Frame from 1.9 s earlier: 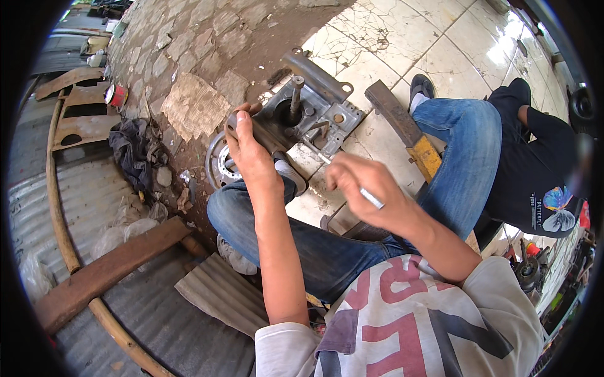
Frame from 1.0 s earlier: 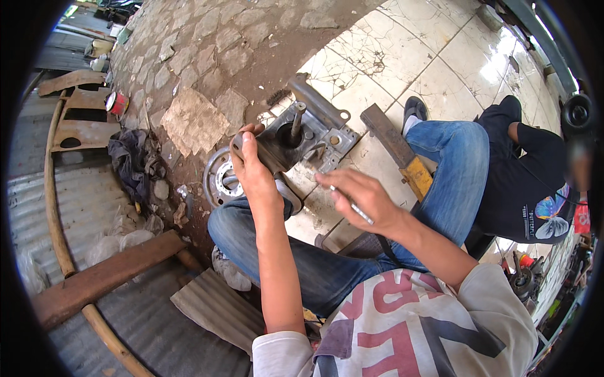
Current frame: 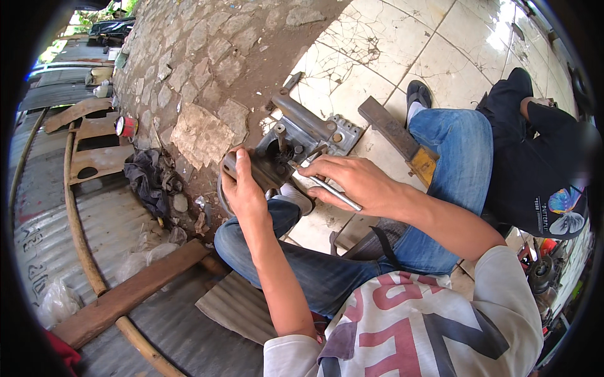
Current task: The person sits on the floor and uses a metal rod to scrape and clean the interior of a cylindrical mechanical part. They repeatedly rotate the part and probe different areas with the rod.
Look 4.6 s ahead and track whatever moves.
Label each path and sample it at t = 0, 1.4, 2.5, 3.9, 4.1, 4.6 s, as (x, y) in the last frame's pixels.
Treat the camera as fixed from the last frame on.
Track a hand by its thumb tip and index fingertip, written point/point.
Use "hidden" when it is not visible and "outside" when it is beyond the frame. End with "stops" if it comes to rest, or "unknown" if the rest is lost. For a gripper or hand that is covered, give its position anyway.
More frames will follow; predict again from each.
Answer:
dark metal housing with central shaft and flanges: (283, 151) (296, 142) (290, 144) (287, 149) (285, 149) (295, 146)
thin silver metal rod tool: (326, 186) (336, 171) (335, 164) (333, 178) (333, 168) (343, 144)
left hand: (238, 151)/(240, 147) (286, 130)/(263, 120) (277, 131)/(267, 128) (276, 138)/(263, 131) (274, 135)/(262, 129) (276, 122)/(271, 119)
right hand: (314, 193)/(306, 172) (328, 170)/(320, 158) (321, 161)/(319, 156) (322, 167)/(322, 163) (320, 163)/(319, 158) (320, 141)/(322, 135)

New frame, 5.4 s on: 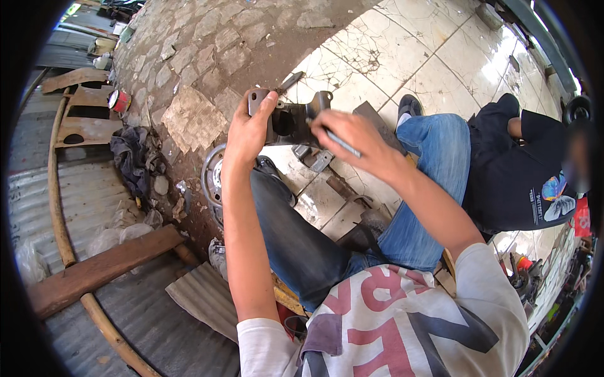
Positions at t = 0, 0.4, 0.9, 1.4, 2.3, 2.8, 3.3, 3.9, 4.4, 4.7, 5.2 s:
dark metal housing with central shaft and flanges: (288, 123) (296, 119) (300, 113) (293, 119) (281, 124) (292, 125) (295, 126) (301, 129) (296, 126) (306, 132) (290, 131)
thin silver metal rod tool: (334, 138) (332, 157) (329, 152) (323, 152) (345, 144) (341, 147) (339, 166) (331, 149) (334, 155) (337, 153) (321, 158)
left hand: (273, 93)/(265, 96) (285, 90)/(275, 94) (285, 89)/(274, 90) (278, 95)/(269, 96) (264, 103)/(256, 107) (273, 107)/(267, 104) (278, 106)/(286, 107) (282, 107)/(291, 110) (278, 109)/(288, 113) (290, 112)/(300, 116) (270, 116)/(284, 119)
right hand: (318, 134)/(319, 133) (322, 144)/(323, 141) (320, 145)/(321, 139) (311, 145)/(315, 139) (324, 146)/(319, 139) (328, 146)/(328, 136) (333, 168)/(326, 146) (324, 146)/(317, 127) (328, 156)/(321, 134) (331, 155)/(327, 131) (317, 166)/(314, 143)

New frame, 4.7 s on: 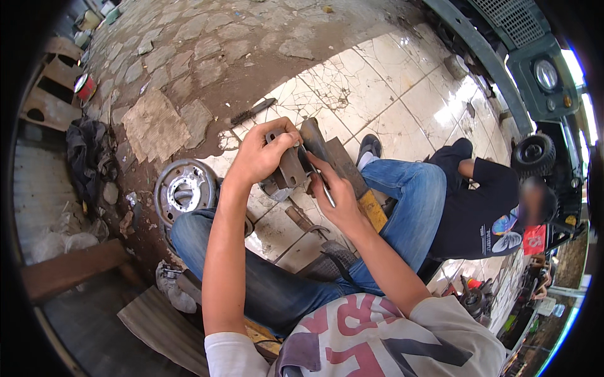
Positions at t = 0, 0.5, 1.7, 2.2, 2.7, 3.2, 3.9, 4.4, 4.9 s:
dark metal housing with central shaft and flanges: (300, 158) (288, 155) (307, 160) (300, 154) stops
thin silver metal rod tool: (321, 183) (306, 186) (312, 190) (315, 192) (315, 197) (318, 195) (326, 206) (321, 204) (323, 202)
left hand: (290, 136)/(294, 141) (272, 136)/(281, 142) (284, 144)/(289, 148) (278, 133)/(285, 140) (283, 133)/(293, 143) (284, 130)/(293, 141) (290, 124)/(297, 143) (280, 114)/(290, 136) (282, 114)/(291, 136)
right hand: (315, 184)/(313, 160) (301, 194)/(299, 171) (308, 197)/(308, 173) (308, 195)/(309, 170) (313, 207)/(312, 182) (316, 204)/(314, 180) (322, 215)/(320, 189) (315, 210)/(314, 185) (318, 209)/(316, 185)

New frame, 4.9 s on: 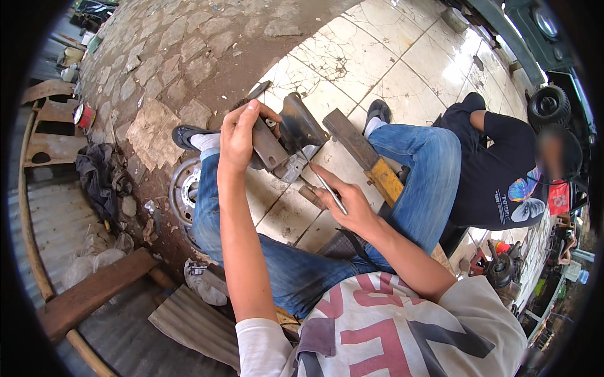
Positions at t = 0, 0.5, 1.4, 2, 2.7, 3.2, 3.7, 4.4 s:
right hand: (319, 190)/(313, 164) (321, 191)/(316, 165) (311, 189)/(308, 162) (318, 196)/(313, 170) (310, 180)/(308, 153) (315, 179)/(310, 154) (321, 189)/(316, 162) (311, 185)/(308, 156)

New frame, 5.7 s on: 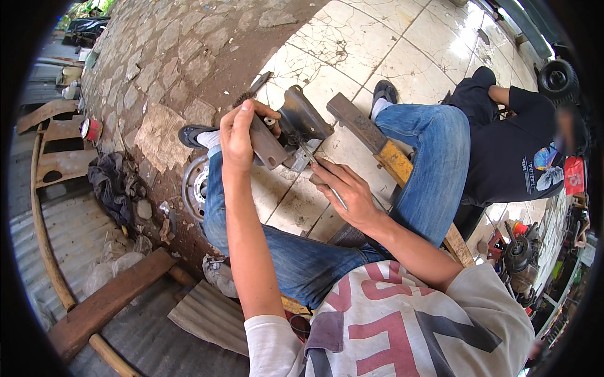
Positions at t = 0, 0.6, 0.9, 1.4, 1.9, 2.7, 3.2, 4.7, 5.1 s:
dark metal housing with central shaft and flanges: (287, 131) (286, 129) (286, 130) (283, 129) (283, 129) (282, 129) (279, 131) stops
thin silver metal rod tool: (325, 178) (340, 169) (319, 166) (328, 176) (329, 180) (321, 171) (309, 181) (314, 171) (306, 178)
left hand: (247, 101)/(273, 116) (242, 100)/(270, 114) (240, 102)/(268, 116) (236, 102)/(265, 115) (237, 101)/(264, 114) (235, 104)/(264, 116) (229, 107)/(260, 114) (216, 109)/(250, 112) (220, 110)/(253, 115)
right hand: (320, 189)/(314, 165) (334, 179)/(329, 155) (315, 177)/(310, 153) (323, 189)/(316, 166) (325, 191)/(319, 169) (325, 180)/(317, 170) (313, 183)/(306, 171) (314, 177)/(305, 167) (313, 183)/(305, 174)

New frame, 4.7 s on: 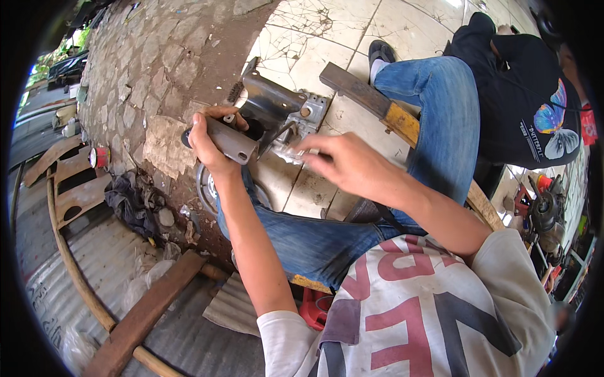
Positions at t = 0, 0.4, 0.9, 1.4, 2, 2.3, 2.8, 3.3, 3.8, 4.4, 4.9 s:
dark metal housing with central shaft and flanges: (257, 121) (260, 122) (258, 117) (258, 121) (255, 120) (253, 124) (239, 131) (243, 133) stops
thin silver metal rod tool: (307, 154) (300, 164) (310, 143) (310, 140) (311, 142) (309, 150) (292, 162) (279, 164) (271, 158) (275, 164) (296, 167)
left hand: (193, 116)/(229, 108) (196, 117)/(233, 111) (196, 116)/(232, 110) (196, 118)/(232, 113) (198, 120)/(230, 111) (195, 124)/(216, 119) (178, 149)/(198, 137) (183, 155)/(203, 140) stops
right hand: (308, 161)/(297, 151) (307, 167)/(298, 159) (311, 159)/(302, 150) (312, 152)/(303, 146) (314, 153)/(305, 144) (314, 154)/(305, 145) (305, 175)/(292, 162) (293, 176)/(276, 164) (288, 170)/(273, 158) (301, 179)/(279, 164) (308, 178)/(297, 163)

